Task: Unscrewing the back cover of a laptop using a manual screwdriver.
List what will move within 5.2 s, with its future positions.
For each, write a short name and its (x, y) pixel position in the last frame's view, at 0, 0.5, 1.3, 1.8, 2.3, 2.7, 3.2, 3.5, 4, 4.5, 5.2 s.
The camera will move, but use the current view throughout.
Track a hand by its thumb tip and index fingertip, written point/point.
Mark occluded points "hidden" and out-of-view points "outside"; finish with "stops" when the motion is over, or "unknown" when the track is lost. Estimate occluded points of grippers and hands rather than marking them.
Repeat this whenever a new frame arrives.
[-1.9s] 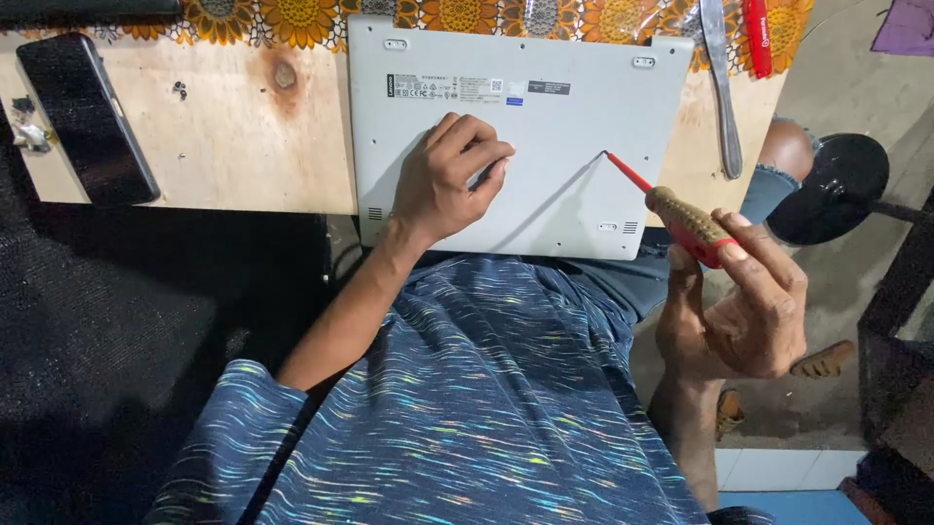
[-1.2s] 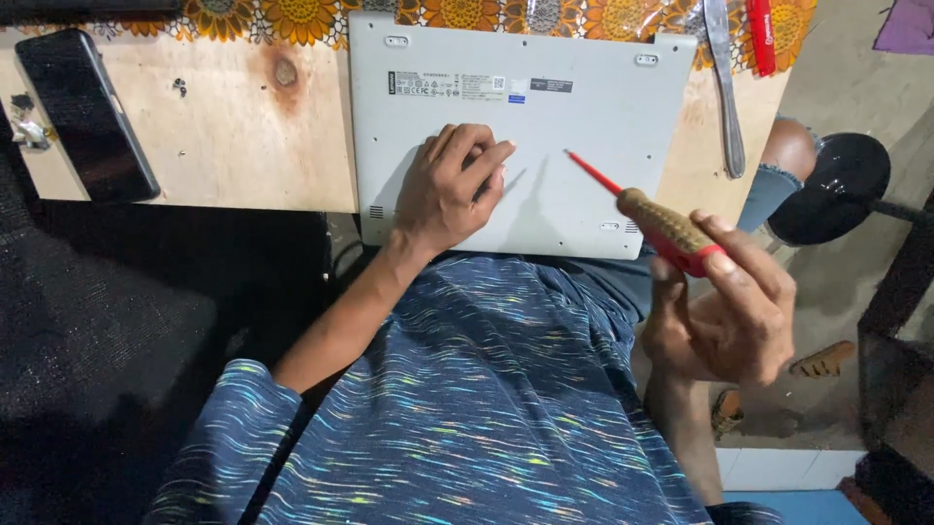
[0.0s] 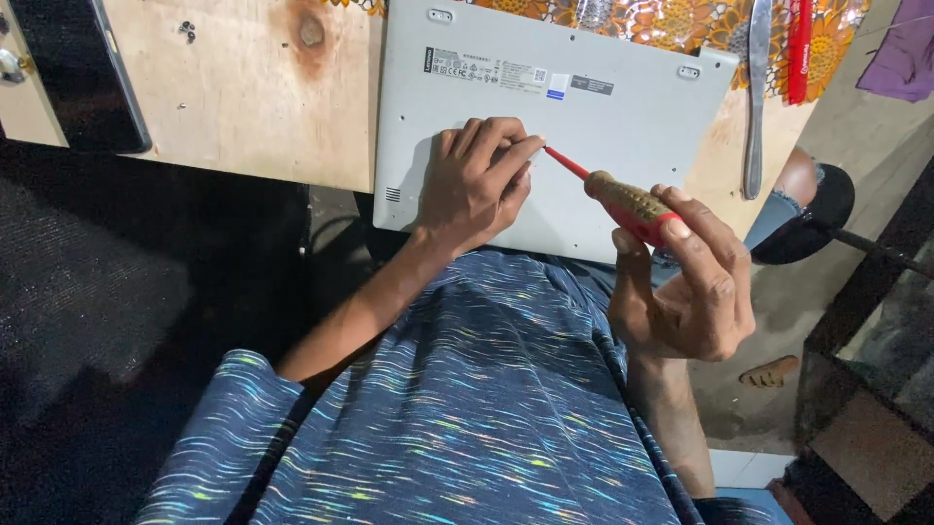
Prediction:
red and tan screwdriver: (611, 195) (606, 195) (571, 179) (579, 176) (562, 203) (549, 193) (553, 179) (544, 172) (547, 170) (552, 160) (557, 158)
tiny dark screw: (543, 144) (544, 144) (536, 142) (534, 143) (530, 144) (522, 145) (522, 144) (524, 145) (508, 152) hidden hidden
left hand: (522, 162)/(537, 140) (522, 161)/(536, 141) (515, 159)/(531, 140) (513, 159)/(529, 138) (514, 158)/(527, 136) (512, 158)/(521, 141) (510, 158)/(519, 140) (510, 153)/(516, 140) (523, 175)/(521, 125) (552, 163)/(561, 126) (557, 161)/(574, 105)
right hand: (625, 230)/(670, 229) (616, 231)/(658, 227) (606, 220)/(610, 200) (609, 204)/(648, 228) (567, 244)/(618, 269) (590, 255)/(621, 246) (573, 217)/(622, 239) (549, 215)/(600, 195) (541, 177)/(605, 184) (572, 170)/(582, 183) (558, 172)/(579, 176)

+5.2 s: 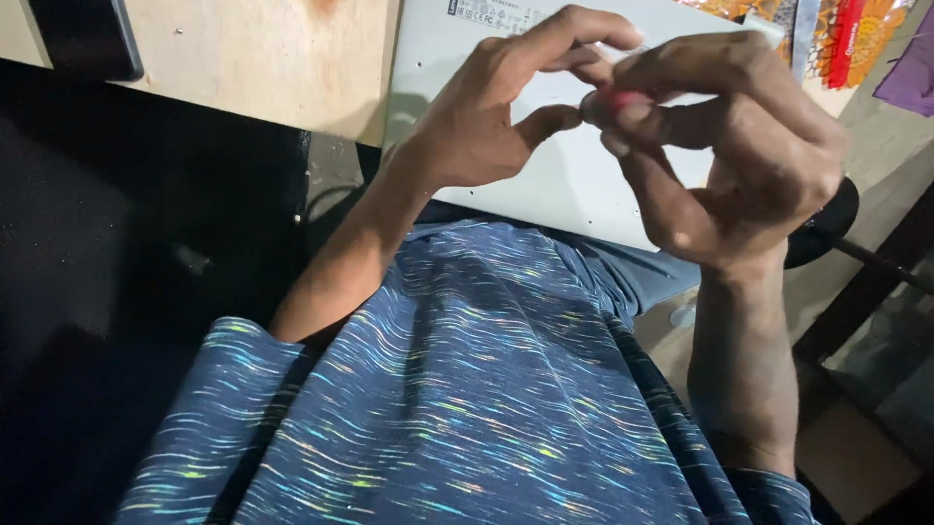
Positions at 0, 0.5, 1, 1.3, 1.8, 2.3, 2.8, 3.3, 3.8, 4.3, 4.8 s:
red and tan screwdriver: (604, 109) (602, 108) (606, 107) (606, 107) (608, 111) (599, 116) (608, 109) (600, 133) (670, 135) (598, 157) (592, 163)
left hand: (594, 122)/(630, 46) (628, 139)/(637, 61) (600, 118)/(633, 39) (601, 123)/(644, 42) (619, 128)/(641, 60) (598, 122)/(638, 87) (610, 141)/(642, 79) (418, 101)/(427, 81) (170, 48)/(156, 25) (166, 37)/(163, 23) (162, 21)/(156, 3)
right hand: (609, 120)/(634, 126) (578, 140)/(630, 114) (607, 127)/(644, 118) (612, 131)/(646, 124) (603, 125)/(642, 121) (575, 140)/(629, 142) (582, 130)/(638, 125) (595, 153)/(666, 156) (682, 150)/(775, 159) (594, 185)/(657, 202) (597, 193)/(648, 207)

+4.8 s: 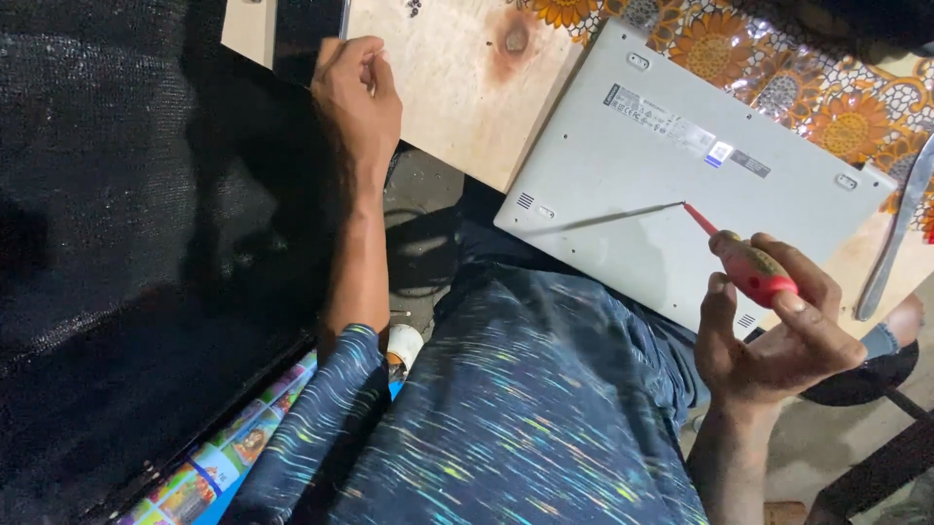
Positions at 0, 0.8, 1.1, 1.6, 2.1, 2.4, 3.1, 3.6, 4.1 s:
red and tan screwdriver: (736, 255) (735, 253) (739, 253) (767, 255) (739, 298) (739, 303) (739, 310) (724, 305) (728, 288)
left hand: (381, 55)/(384, 42) (413, 5)/outside outside (438, 68)/(439, 58) (583, 198)/(593, 191) (587, 202)/(600, 198) (592, 211)/(606, 206) (595, 213)/(602, 215) (600, 209)/(608, 206)
right hand: (726, 279)/(787, 303) (723, 279)/(787, 302) (729, 280)/(794, 307) (754, 270)/(840, 317) (752, 334)/(888, 367) (752, 339)/(882, 366) (751, 343)/(884, 380) (727, 336)/(860, 374) (750, 326)/(853, 329)

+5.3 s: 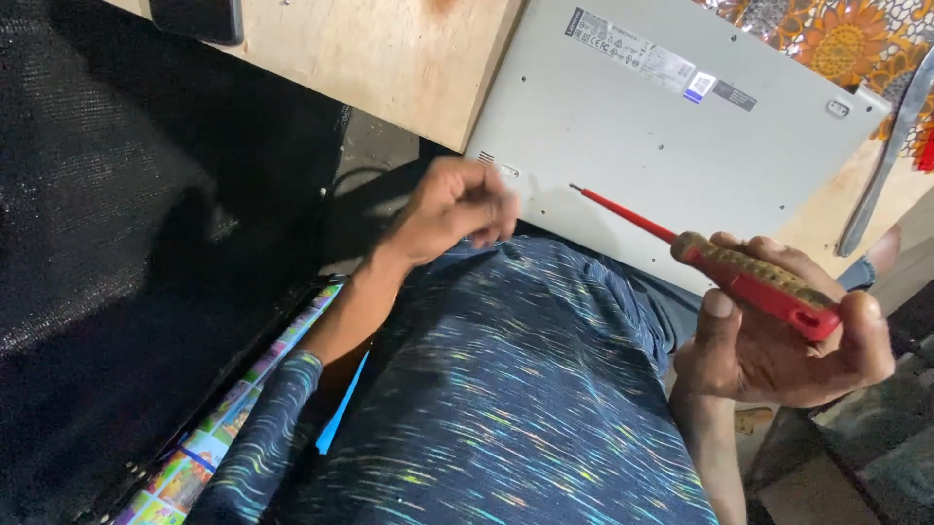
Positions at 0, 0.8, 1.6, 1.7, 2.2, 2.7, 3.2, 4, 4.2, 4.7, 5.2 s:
red and tan screwdriver: (711, 260) (626, 276) (616, 287) (616, 286) (610, 284) (608, 291) (603, 284) (599, 280) (585, 282) (558, 296) (555, 292)
tiny dark screw: (572, 185) (537, 212) (540, 211) (540, 210) (539, 210) (538, 211) (537, 209) (535, 206) (528, 204) (528, 206) (512, 204)
left hand: (521, 217)/(509, 227) (523, 209)/(525, 191) (542, 215)/(531, 204) (537, 214)/(527, 203) (545, 212)/(531, 200) (548, 210)/(532, 192) (544, 214)/(532, 202) (538, 212)/(526, 183) stops
right hand: (722, 291)/(862, 312) (639, 308)/(714, 315) (621, 321)/(682, 297) (619, 322)/(692, 309) (612, 313)/(682, 324) (610, 314)/(682, 326) (603, 307)/(672, 318) (647, 349)/(654, 302) (595, 332)/(631, 350) (576, 371)/(585, 380) (557, 356)/(585, 372)

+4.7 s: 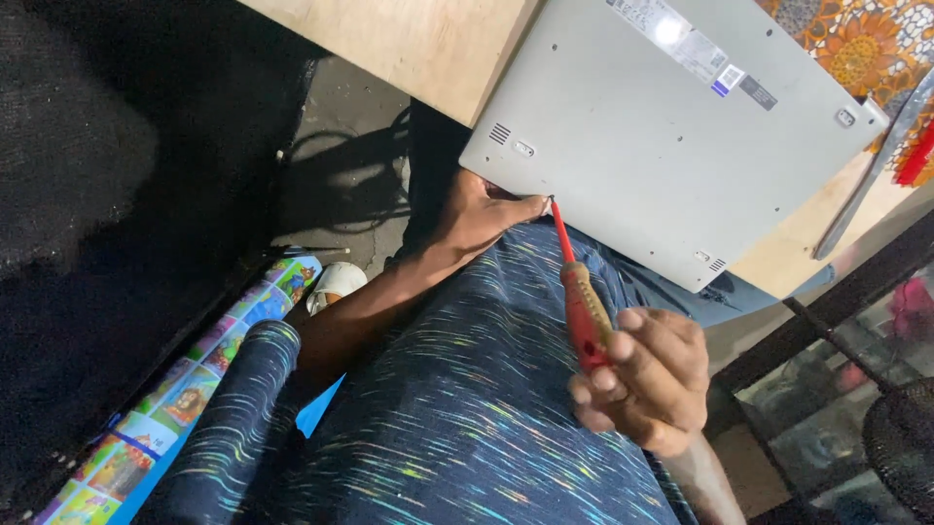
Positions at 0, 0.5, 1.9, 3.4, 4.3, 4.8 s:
red and tan screwdriver: (579, 295) (578, 291) (568, 290) (568, 287) (554, 290) (536, 289)
right hand: (594, 372)/(610, 384) (576, 358)/(614, 378) (576, 378)/(611, 358) (573, 346)/(599, 371) (551, 348)/(564, 374) (526, 329)/(542, 365)

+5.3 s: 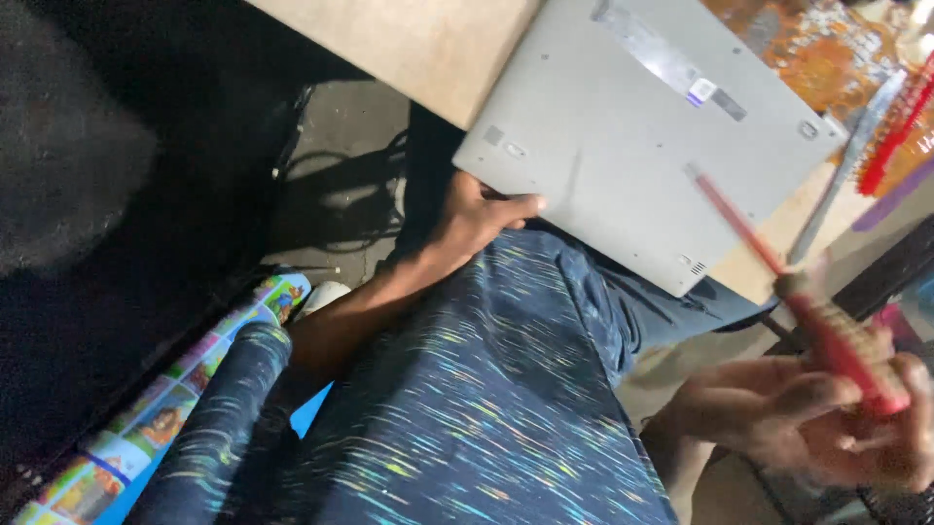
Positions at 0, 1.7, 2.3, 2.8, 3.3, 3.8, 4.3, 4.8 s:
red and tan screwdriver: (807, 305) (758, 224) (760, 212) (750, 219) (746, 223) (742, 219) stops
right hand: (859, 386)/(918, 409) (822, 250)/(808, 237) (831, 239)/(815, 229) (819, 249)/(807, 241) (813, 254)/(800, 245) (809, 251)/(799, 244) stops

